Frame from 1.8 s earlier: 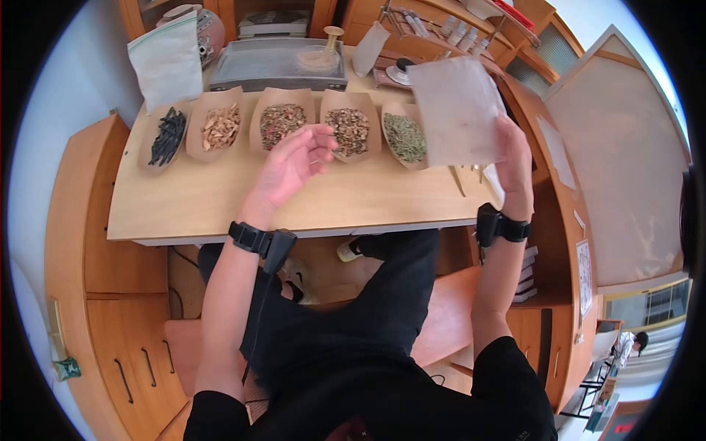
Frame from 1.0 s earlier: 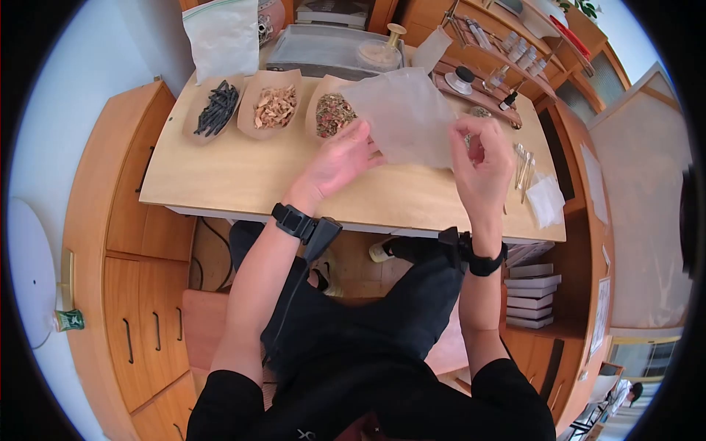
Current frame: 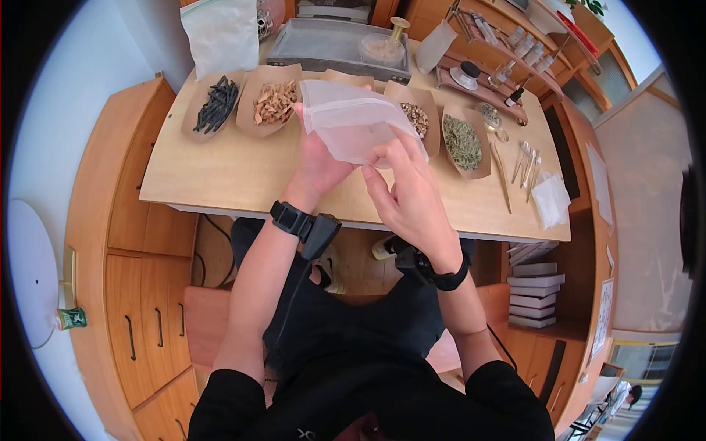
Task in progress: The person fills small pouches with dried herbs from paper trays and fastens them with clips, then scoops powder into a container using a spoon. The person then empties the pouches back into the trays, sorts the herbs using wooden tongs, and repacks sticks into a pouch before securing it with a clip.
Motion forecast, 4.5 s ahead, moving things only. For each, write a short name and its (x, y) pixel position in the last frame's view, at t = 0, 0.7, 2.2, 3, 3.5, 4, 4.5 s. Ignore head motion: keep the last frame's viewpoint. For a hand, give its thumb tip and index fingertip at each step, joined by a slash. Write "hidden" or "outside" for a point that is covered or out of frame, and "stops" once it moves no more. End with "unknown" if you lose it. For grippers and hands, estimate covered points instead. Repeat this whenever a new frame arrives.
translucent white mesh pouch: (359, 123) (363, 123) (346, 104) (342, 101) stops
paper tray for chopped brown root pieces: (416, 119) (416, 119) (410, 128) (426, 179) (427, 177) (434, 177) (442, 145)
left hand: (283, 101)/(366, 90) (296, 100)/(372, 97) (293, 97)/(348, 81) (292, 97)/(341, 80) unknown
right hand: (371, 171)/(378, 159) (368, 176)/(373, 162) (413, 171)/(416, 162) (431, 231)/(465, 205) (424, 219)/(455, 197) (441, 217)/(470, 196) (468, 195)/(497, 160)

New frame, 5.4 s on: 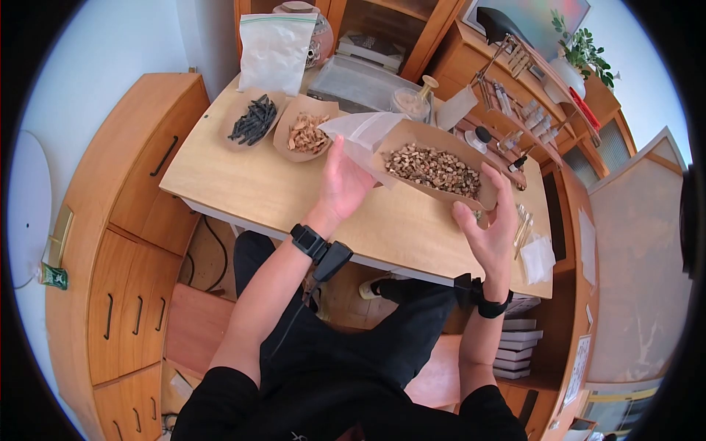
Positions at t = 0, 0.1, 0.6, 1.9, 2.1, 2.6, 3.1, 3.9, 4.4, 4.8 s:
translucent white mesh pouch: (363, 138) (362, 136) (367, 131) (408, 115) (410, 118) (415, 127) (413, 122) (423, 132) (421, 134) (415, 129)
paper tray for chopped brown root pieces: (432, 165) (434, 158) (440, 140) (486, 118) (488, 119) (488, 112) (479, 102) (473, 94) (472, 94) (485, 86)
left hand: (339, 133)/(373, 123) (340, 133)/(370, 124) (348, 135)/(378, 129) (381, 118)/(404, 115) (381, 118)/(407, 117) (397, 124)/(415, 124) (392, 122)/(411, 120) (425, 149)/(426, 127) (407, 122)/(428, 122) (398, 124)/(415, 117)
right hand: (460, 204)/(486, 167) (463, 196)/(488, 157) (474, 167)/(487, 131) (509, 136)/(513, 105) (511, 137)/(514, 107) (508, 137)/(511, 103) (479, 128)/(496, 77) (494, 109)/(492, 82) (493, 103)/(494, 75) (502, 100)/(509, 74)

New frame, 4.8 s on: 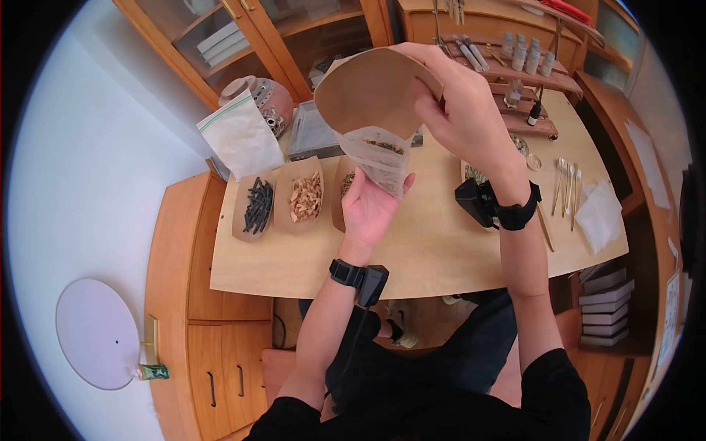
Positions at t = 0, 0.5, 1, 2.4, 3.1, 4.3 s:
translucent white mesh pouch: (378, 158) (369, 143) (354, 145) (372, 146) (361, 141) (349, 148)
paper tray for chopped brown root pieces: (375, 97) (432, 56) (449, 124) (427, 199) stops
left hand: (356, 166)/(374, 144) (355, 168)/(367, 148) (344, 168)/(353, 148) (353, 172)/(366, 148) (352, 178)/(370, 154) (350, 169)/(359, 150)
right hand: (421, 87)/(398, 53) (471, 44)/(467, 14) (467, 97)/(470, 90) (404, 126)/(406, 121) (391, 120)/(403, 118) (379, 142)/(389, 139)

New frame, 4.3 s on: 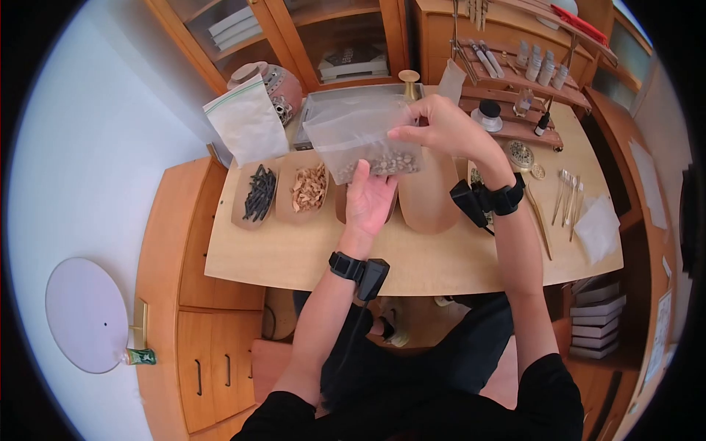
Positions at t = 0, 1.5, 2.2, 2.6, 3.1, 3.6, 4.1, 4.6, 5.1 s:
translucent white mesh pouch: (362, 140) (377, 154) (377, 160) (381, 172) (384, 174) (385, 175) (389, 175) (379, 172) (369, 168)
small wooden clip: hidden (473, 18) (422, 95) (386, 195) (395, 191) (395, 190) (388, 192) (394, 182) (360, 170)
left hand: (361, 162)/(370, 143) (352, 163)/(366, 143) (351, 170)/(366, 146) (358, 177)/(373, 152) (362, 177)/(374, 153) (368, 177)/(377, 152) (373, 176)/(379, 151) unknown
right hand: (394, 136)/(403, 135) (467, 23)/(485, 31) (441, 108)/(466, 130) (402, 192)/(454, 201) (410, 187)/(463, 191) (413, 188)/(467, 188) (415, 189)/(465, 186) (423, 175)/(467, 169) (374, 165)/(415, 152)

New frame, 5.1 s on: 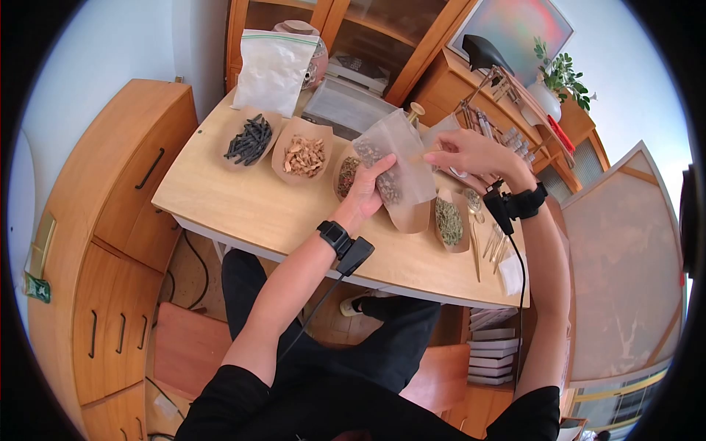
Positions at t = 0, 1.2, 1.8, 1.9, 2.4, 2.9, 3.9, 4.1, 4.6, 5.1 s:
translucent white mesh pouch: (395, 161) (355, 84) (349, 84) (349, 84) (348, 81) (354, 83) stops
small wooden clip: (419, 158) (368, 68) stops
translucent white mesh pouch: (513, 275) (513, 275) (513, 275) (513, 275) (513, 275) (513, 275) (513, 275) (513, 275) (514, 267) (552, 231)
left hand: (395, 158)/(397, 146) (373, 152)/(385, 139) stops
right hand: (428, 160)/(449, 164) (371, 78)/(373, 73) (366, 79)/(369, 75) (368, 77)/(370, 74) (368, 76)/(370, 70) (390, 78)/(393, 70) (529, 246)/(534, 243) (513, 277)/(525, 259) (513, 274)/(519, 267) (567, 236)/(566, 234)

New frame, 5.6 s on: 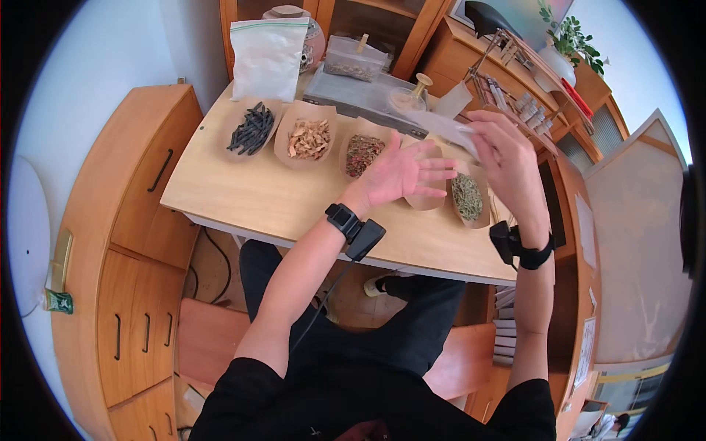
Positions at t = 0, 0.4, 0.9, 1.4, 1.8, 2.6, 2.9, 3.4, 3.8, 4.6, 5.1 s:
translucent white mesh pouch: (443, 128) (410, 137) (406, 136) (403, 133) (400, 133) (399, 134) (400, 138) (397, 136) stops
left hand: (396, 126)/(443, 146) (372, 116)/(420, 120) (378, 120)/(419, 122) (378, 117)/(415, 119) (378, 118)/(409, 118) (379, 120)/(415, 124) (374, 117)/(406, 118) (371, 117)/(399, 115) stops
right hand: (479, 137)/(475, 129) (443, 161)/(438, 150) (437, 161)/(431, 145) (440, 148)/(441, 130) (435, 176)/(441, 155) (405, 174)/(412, 155) (440, 195)/(450, 173) (457, 215)/(490, 191) (461, 218)/(491, 195) (473, 225)/(494, 211) (470, 225)/(494, 216)

